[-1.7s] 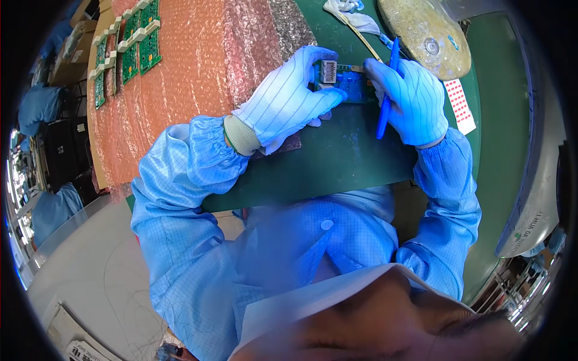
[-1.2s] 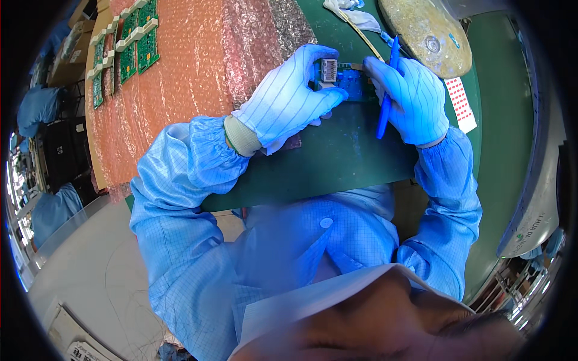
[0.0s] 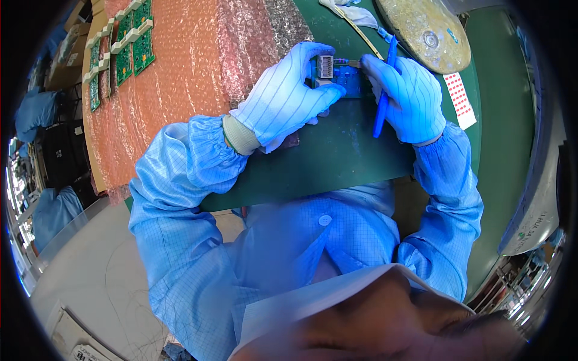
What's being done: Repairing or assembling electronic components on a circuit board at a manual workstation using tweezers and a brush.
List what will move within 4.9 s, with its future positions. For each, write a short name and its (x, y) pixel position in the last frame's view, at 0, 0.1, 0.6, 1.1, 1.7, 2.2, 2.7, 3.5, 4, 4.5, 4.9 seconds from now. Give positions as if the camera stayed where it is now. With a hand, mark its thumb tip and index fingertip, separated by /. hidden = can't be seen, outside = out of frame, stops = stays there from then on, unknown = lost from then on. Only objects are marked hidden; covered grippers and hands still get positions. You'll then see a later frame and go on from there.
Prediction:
blue pen: (386, 87) (384, 85) (377, 79) (381, 85) stops
right hand: (377, 81)/(363, 58) (377, 81)/(365, 58) (367, 72)/(356, 52) (372, 78)/(361, 58) (370, 75)/(357, 55) (371, 78)/(359, 58) (371, 78)/(357, 57) (365, 75)/(354, 55) (368, 76)/(357, 56) stops

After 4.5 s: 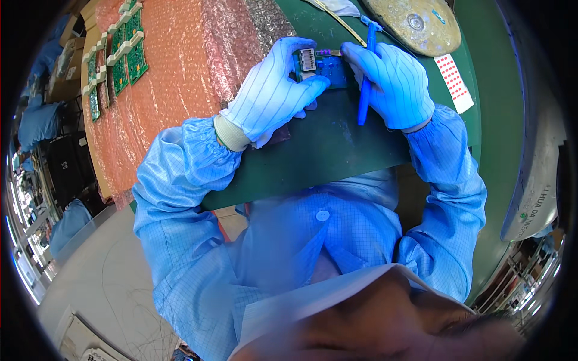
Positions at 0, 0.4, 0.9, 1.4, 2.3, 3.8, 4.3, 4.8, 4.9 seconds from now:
green circuit board with white connectors: (325, 69) (323, 70) (325, 70) (324, 70) (327, 70) (261, 27) (342, 113) (352, 113) (351, 113)
blue pen: (368, 75) (364, 74) (368, 77) (366, 76) (375, 75) (435, 25) (455, 55) (463, 69) (466, 69)
metal tweezers: (340, 53) (337, 53) (341, 56) (341, 56) (350, 55) (376, 40) (385, 48) (368, 49) (368, 49)
left hand: (321, 80)/(306, 49) (321, 82)/(306, 50) (320, 82)/(307, 50) (321, 81)/(306, 49) (322, 83)/(306, 48) (254, 32)/(238, 6) (343, 90)/(347, 40) (359, 91)/(355, 45) (357, 91)/(356, 48)
right hand: (358, 68)/(344, 49) (357, 67)/(343, 49) (358, 70)/(344, 52) (358, 70)/(345, 51) (364, 70)/(347, 48) (399, 5)/outside (419, 19)/(399, 10) (462, 51)/(437, 36) (464, 51)/(442, 38)

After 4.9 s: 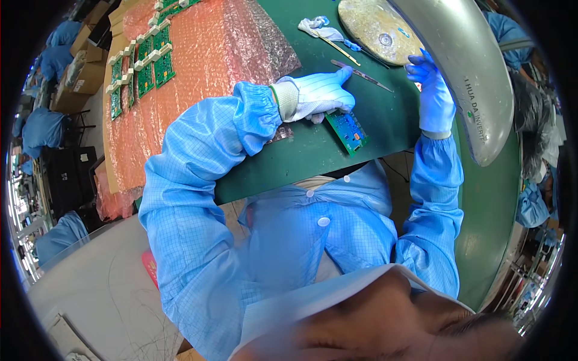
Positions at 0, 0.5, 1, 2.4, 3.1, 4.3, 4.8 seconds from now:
green circuit board with white connectors: (345, 127) (300, 80) (298, 73) (299, 78) (301, 78) (330, 61) (330, 63)
blue pen: (439, 79) (341, 56) (362, 73) (359, 84) (361, 87) hidden (413, 99)
wooden stick with white cloth tip: (331, 43) (331, 32) (325, 47) (311, 65) (317, 67) (328, 33) (328, 33)
left hand: (349, 106)/(348, 74) (298, 83)/(290, 63) (289, 84)/(277, 54) (294, 90)/(282, 64) (296, 89)/(282, 66) (322, 83)/(299, 38) (321, 84)/(302, 42)
right hand: (435, 64)/(417, 57) (343, 45)/(346, 42) (353, 65)/(354, 58) (347, 80)/(340, 70) (345, 80)/(337, 71) (404, 63)/(395, 56) (402, 58)/(391, 55)

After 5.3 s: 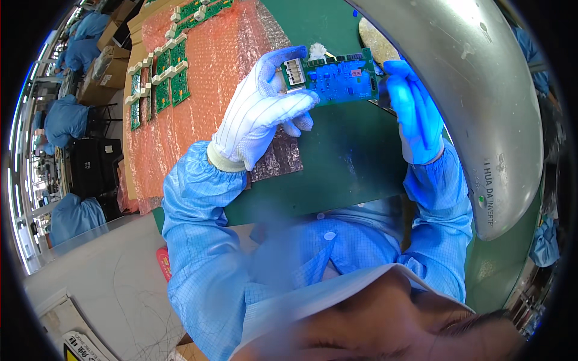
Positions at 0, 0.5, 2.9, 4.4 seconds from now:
green circuit board with white connectors: (331, 79) (330, 90) (165, 47) hidden
blue pen: (417, 106) (408, 94) (461, 114) (371, 75)
left hand: (312, 95)/(298, 60) (297, 101)/(298, 54) (165, 52)/(171, 38) (247, 41)/(244, 40)
right hand: (401, 77)/(391, 71) (386, 87)/(384, 68) (450, 101)/(455, 89) (342, 67)/(355, 60)

